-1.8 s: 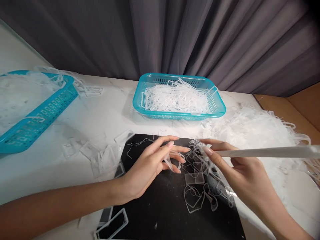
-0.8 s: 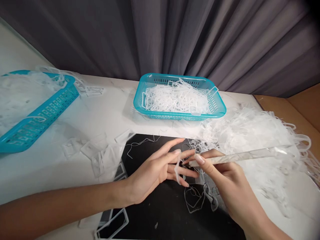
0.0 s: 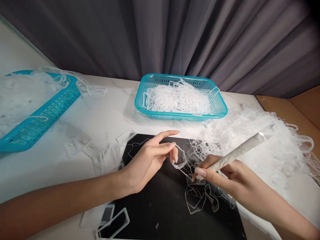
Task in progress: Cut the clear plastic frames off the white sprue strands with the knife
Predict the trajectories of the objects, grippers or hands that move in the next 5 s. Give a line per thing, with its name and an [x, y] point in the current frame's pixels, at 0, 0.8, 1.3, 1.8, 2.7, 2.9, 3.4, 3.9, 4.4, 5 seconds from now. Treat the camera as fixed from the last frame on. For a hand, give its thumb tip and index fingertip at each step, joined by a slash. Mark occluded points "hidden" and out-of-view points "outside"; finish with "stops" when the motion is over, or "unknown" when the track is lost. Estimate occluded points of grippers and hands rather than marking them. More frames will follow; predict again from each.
long white-wrapped craft knife: [231, 157] [252, 151] [228, 148] [236, 152] [269, 129] [274, 133] outside [307, 199] [273, 175] outside
clear plastic frame: [181, 157] [181, 153] [188, 156] [187, 167] [185, 150] [188, 164] [188, 187] [163, 205] [161, 222] [150, 218]
left hand: [175, 145]/[181, 133] [179, 149]/[186, 145] [186, 160]/[190, 157] [189, 160]/[188, 176] [174, 145]/[174, 159] [183, 149]/[189, 169] [189, 182]/[192, 200] [159, 210]/[165, 214] [156, 211]/[156, 220] [150, 221]/[156, 217]
right hand: [199, 172]/[198, 184] [204, 156]/[205, 169] [204, 148]/[199, 155] [201, 159]/[197, 172] [226, 133]/[219, 141] [224, 139]/[216, 145] [253, 180]/[236, 175] [257, 183]/[241, 180] [240, 170]/[234, 159] [267, 198]/[250, 184]

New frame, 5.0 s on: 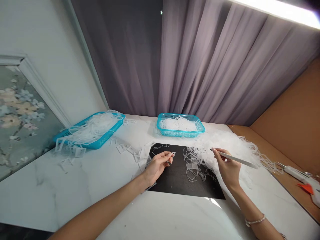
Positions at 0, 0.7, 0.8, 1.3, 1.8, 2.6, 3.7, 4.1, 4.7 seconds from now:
long white-wrapped craft knife: [234, 159] [224, 160] [226, 161] [228, 166] [222, 169] [217, 162] [210, 160] [212, 162] [217, 168]
clear plastic frame: [171, 155] [170, 143] [174, 126] hidden hidden hidden hidden hidden hidden
sheet of joined clear plastic frames: [142, 159] [142, 159] [142, 159] [142, 159] [147, 166] [158, 142] [180, 180] stops
left hand: [172, 155]/[173, 157] [175, 142]/[175, 144] [179, 131]/[178, 132] [164, 137]/[165, 135] [151, 166]/[151, 164] [168, 129]/[165, 129] [189, 163]/[185, 159] [188, 163]/[184, 160] [185, 163]/[184, 160]
right hand: [214, 150]/[213, 152] [207, 153]/[206, 153] [207, 153]/[205, 154] [206, 158]/[206, 157] [200, 162]/[201, 162] [207, 156]/[204, 162] [198, 156]/[198, 163] [196, 157]/[196, 165] [194, 159]/[194, 168]

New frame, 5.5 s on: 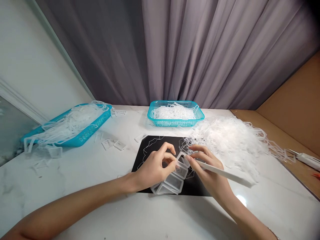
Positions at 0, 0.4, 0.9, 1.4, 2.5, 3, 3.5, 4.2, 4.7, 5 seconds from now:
long white-wrapped craft knife: [219, 172] [215, 181] [208, 182] [214, 180] [208, 167] [218, 164] [229, 194] [220, 198] [220, 203] [220, 204]
sheet of joined clear plastic frames: [173, 177] [172, 177] [168, 180] [166, 178] [167, 184] [169, 179] [166, 181] [162, 187] stops
left hand: [176, 162]/[175, 157] [179, 161]/[176, 156] [176, 159]/[175, 160] [172, 158]/[172, 160] [173, 167]/[174, 173] [171, 161]/[170, 167] [173, 166]/[174, 165] [175, 177]/[171, 183] [176, 172]/[176, 179] [177, 172]/[178, 175]
right hand: [189, 158]/[189, 164] [187, 161]/[186, 168] [182, 164]/[180, 171] [187, 161]/[184, 162] [183, 161]/[182, 167] [192, 155]/[192, 162] [197, 172]/[194, 174] [193, 172]/[190, 172] [189, 179]/[190, 189] [187, 180]/[185, 188]

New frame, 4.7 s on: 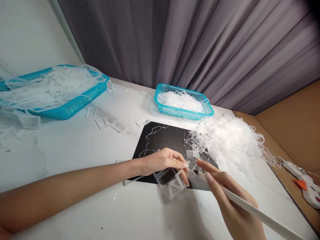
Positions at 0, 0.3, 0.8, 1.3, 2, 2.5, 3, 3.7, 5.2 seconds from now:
long white-wrapped craft knife: [247, 206] [247, 207] [231, 207] [227, 209] [256, 201] [245, 191] [264, 193] [245, 185] [232, 182]
sheet of joined clear plastic frames: [172, 181] [173, 181] [172, 182] [171, 182] [171, 175] [174, 180] [164, 166] [172, 178] [172, 180]
small clear plastic offcut: hidden hidden hidden [191, 171] [206, 168] [205, 163] stops
left hand: [190, 166]/[188, 173] [191, 166]/[190, 169] [189, 171]/[188, 168] [189, 168]/[185, 177] [183, 150]/[182, 159] [188, 161]/[184, 165] [188, 214]/[196, 199] [185, 152]/[186, 164] [186, 153]/[188, 165]
right hand: [208, 176]/[204, 185] [206, 176]/[199, 183] [203, 178]/[195, 177] [203, 185]/[196, 176] [221, 174]/[218, 171] [214, 175]/[210, 186] [223, 169]/[219, 173] [217, 166]/[204, 172] [203, 175]/[203, 182]

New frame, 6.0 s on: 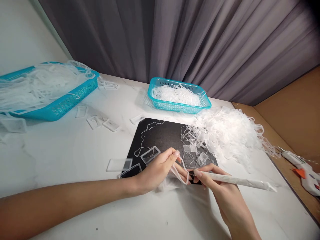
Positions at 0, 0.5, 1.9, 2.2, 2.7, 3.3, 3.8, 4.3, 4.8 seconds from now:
long white-wrapped craft knife: [234, 181] [245, 205] [211, 212] [210, 211] [224, 204] [224, 204] [241, 209] [245, 197] [226, 175]
sheet of joined clear plastic frames: [166, 179] [158, 161] [156, 161] [156, 160] [163, 168] [163, 168] [163, 168] [169, 179] [170, 177]
clear plastic frame: [180, 170] [182, 164] [176, 166] [176, 166] [187, 162] [170, 88] hidden hidden hidden
left hand: [181, 151]/[183, 163] [188, 177]/[180, 182] [177, 173]/[169, 189] [177, 173]/[170, 190] [185, 154]/[190, 156] [172, 87]/[170, 90] [188, 137]/[190, 134] [182, 175]/[185, 176] [184, 172]/[186, 172]
right hand: [197, 171]/[196, 179] [199, 174]/[198, 172] [191, 180]/[187, 176] [190, 177]/[186, 175] [195, 170]/[193, 172] [191, 171]/[189, 174] [200, 170]/[195, 168] [201, 167]/[198, 168] [200, 168]/[199, 174]

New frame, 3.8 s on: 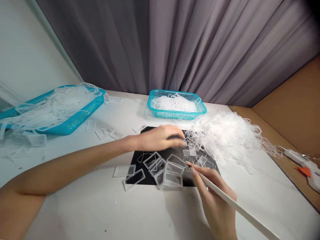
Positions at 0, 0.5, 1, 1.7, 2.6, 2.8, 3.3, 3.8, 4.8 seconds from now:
long white-wrapped craft knife: [233, 203] [237, 192] [220, 174] [215, 172] [224, 175] [233, 179] [238, 207] [239, 207] [239, 201]
sheet of joined clear plastic frames: [165, 171] [170, 181] [171, 179] [171, 176] [173, 179] [176, 176] [176, 174] [175, 174] [176, 177]
left hand: [184, 142]/[186, 139] [181, 176]/[184, 178] [182, 173]/[184, 174] [182, 174]/[186, 168] [185, 173]/[183, 164] [183, 168]/[181, 164] [185, 173]/[185, 183] [185, 174]/[187, 183] [186, 168]/[186, 182]
right hand: [195, 170]/[192, 169] [197, 168]/[195, 170] [196, 168]/[196, 175] [194, 169]/[191, 176] [193, 170]/[191, 176] [196, 168]/[192, 169] [195, 176]/[191, 174] [194, 174]/[190, 172] [195, 173]/[190, 171]

